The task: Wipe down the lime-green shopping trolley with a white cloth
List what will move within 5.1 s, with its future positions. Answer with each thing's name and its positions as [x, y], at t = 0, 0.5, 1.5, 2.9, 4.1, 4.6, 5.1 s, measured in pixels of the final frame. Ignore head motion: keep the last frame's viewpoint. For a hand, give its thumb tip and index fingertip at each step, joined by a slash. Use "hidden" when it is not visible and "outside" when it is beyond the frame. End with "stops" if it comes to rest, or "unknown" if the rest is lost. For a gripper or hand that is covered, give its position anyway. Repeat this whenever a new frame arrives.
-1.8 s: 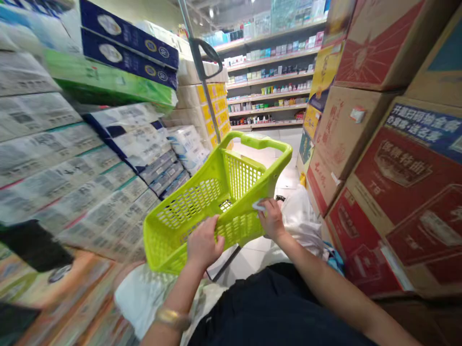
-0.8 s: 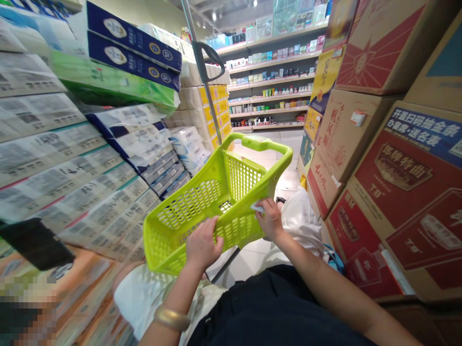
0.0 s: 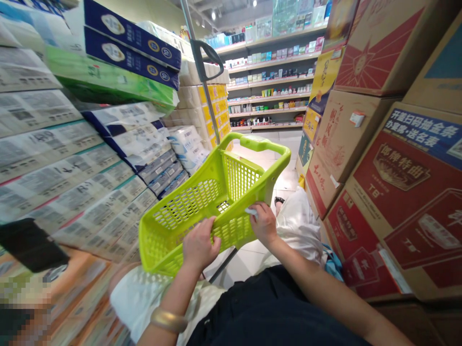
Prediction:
lime-green shopping trolley: [214, 201] [213, 200] [215, 200] [228, 191] [224, 189] [221, 191] [217, 195]
small white cloth: [250, 211] [252, 212] [248, 195] [273, 176] [259, 195] [255, 191] [262, 184]
left hand: [213, 236]/[215, 219] [212, 235]/[214, 219] [207, 235]/[211, 222] [231, 216]/[237, 193] [240, 211]/[247, 185] [237, 213]/[246, 187] [237, 215]/[245, 188]
right hand: [254, 215]/[247, 210] [257, 213]/[249, 209] [252, 198]/[242, 194] [276, 178]/[270, 169] [265, 197]/[255, 193] [260, 195]/[249, 190] [267, 189]/[259, 182]

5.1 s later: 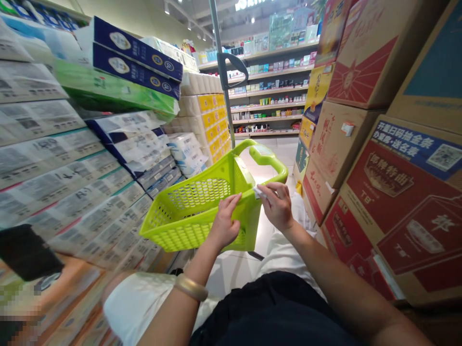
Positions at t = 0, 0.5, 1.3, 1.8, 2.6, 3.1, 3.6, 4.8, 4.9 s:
small white cloth: [258, 191] [253, 206] [275, 191] [279, 189] [242, 201] [258, 192] hidden [285, 178] [279, 187]
left hand: [234, 222]/[243, 195] [233, 224]/[242, 196] [234, 224]/[242, 197] [235, 225]/[242, 197] [236, 229]/[242, 201] [233, 229]/[242, 200] stops
right hand: [263, 197]/[256, 189] [262, 205]/[250, 200] [275, 192]/[269, 184] [278, 189]/[273, 183] [249, 201]/[239, 198] [259, 195]/[252, 190] [258, 196]/[254, 189] [283, 177]/[279, 181] [281, 183]/[277, 186]

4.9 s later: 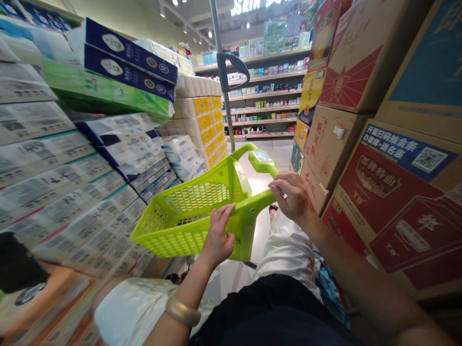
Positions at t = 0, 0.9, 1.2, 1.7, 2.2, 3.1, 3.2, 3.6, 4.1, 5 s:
lime-green shopping trolley: [210, 206] [207, 203] [202, 198] [194, 197] [190, 200] [201, 201] [204, 199] [208, 200] [211, 202] [213, 202]
small white cloth: [273, 188] [268, 193] [264, 188] [235, 204] [228, 206] [230, 185] [223, 189] [227, 186] [231, 185] [239, 185]
left hand: [227, 233]/[235, 205] [213, 227]/[218, 209] [206, 220]/[205, 204] [223, 220]/[226, 205] [222, 230]/[226, 220] [204, 239]/[215, 225] [195, 238]/[208, 227] [193, 227]/[195, 209] [213, 221]/[201, 203] [209, 220]/[198, 204]
right hand: [275, 184]/[271, 187] [269, 194]/[260, 194] [261, 189]/[261, 176] [229, 208]/[228, 200] [215, 209]/[220, 203] [232, 186]/[224, 180] [228, 192]/[217, 186] [227, 190]/[218, 181] [211, 189]/[213, 193] [239, 187]/[234, 180]

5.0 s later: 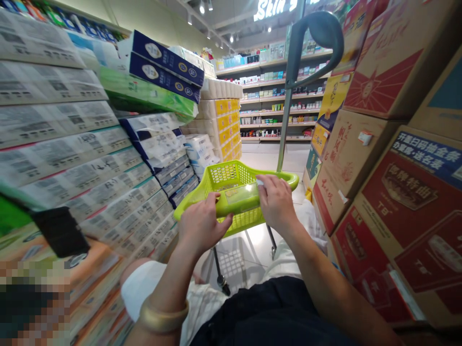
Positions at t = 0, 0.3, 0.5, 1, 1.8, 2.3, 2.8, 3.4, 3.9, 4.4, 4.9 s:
small white cloth: [259, 183] [224, 202] [257, 186] [255, 190] [217, 191] [220, 190] [231, 187] [252, 186] [259, 184] [239, 201] [245, 203]
right hand: [260, 185]/[255, 178] [226, 206]/[218, 196] [259, 190]/[253, 180] [256, 193]/[249, 183] [218, 193]/[214, 188] [224, 189]/[219, 186] [232, 187]/[228, 185] [252, 187]/[246, 181] [259, 187]/[253, 179] [242, 207]/[231, 198] [246, 210]/[237, 202]

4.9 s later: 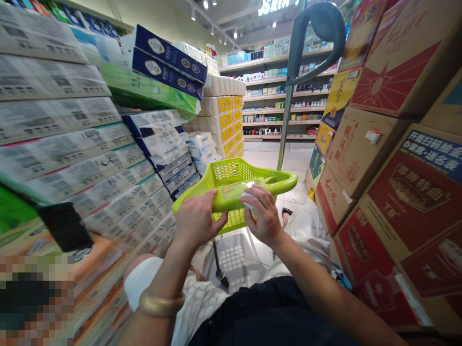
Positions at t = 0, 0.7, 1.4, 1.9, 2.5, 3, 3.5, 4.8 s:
small white cloth: [248, 202] [244, 205] [242, 204] [248, 205] [265, 200] [264, 202] [270, 195] hidden
right hand: [248, 209]/[239, 201] [247, 214]/[237, 215] [245, 214]/[235, 214] [251, 213]/[243, 216] [264, 206]/[256, 197] [264, 209]/[255, 198] [269, 203]/[263, 188] [222, 182]/[228, 185]

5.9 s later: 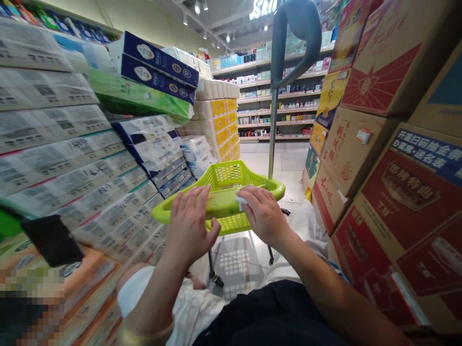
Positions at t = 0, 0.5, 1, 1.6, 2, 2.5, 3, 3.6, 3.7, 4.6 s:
lime-green shopping trolley: [224, 198] [221, 197] [218, 197] [216, 198] [216, 198] stops
small white cloth: [241, 201] [252, 200] [250, 206] [261, 197] [253, 205] [250, 206] [253, 202] [254, 198] [239, 206] [258, 210]
left hand: [213, 216]/[211, 187] [242, 217]/[245, 194] [234, 218]/[236, 198] [232, 219]/[235, 199] [230, 220]/[235, 199] [229, 220]/[233, 200] [228, 221]/[232, 200] [228, 222]/[233, 200] [228, 222]/[232, 200] [216, 223]/[219, 212]
right hand: [245, 203]/[236, 196] [256, 200]/[247, 193] [253, 204]/[244, 198] [264, 194]/[256, 188] [257, 203]/[248, 197] [255, 204]/[246, 198] [257, 199]/[247, 195] [256, 197]/[248, 189] [244, 206]/[234, 199] [260, 210]/[255, 201]

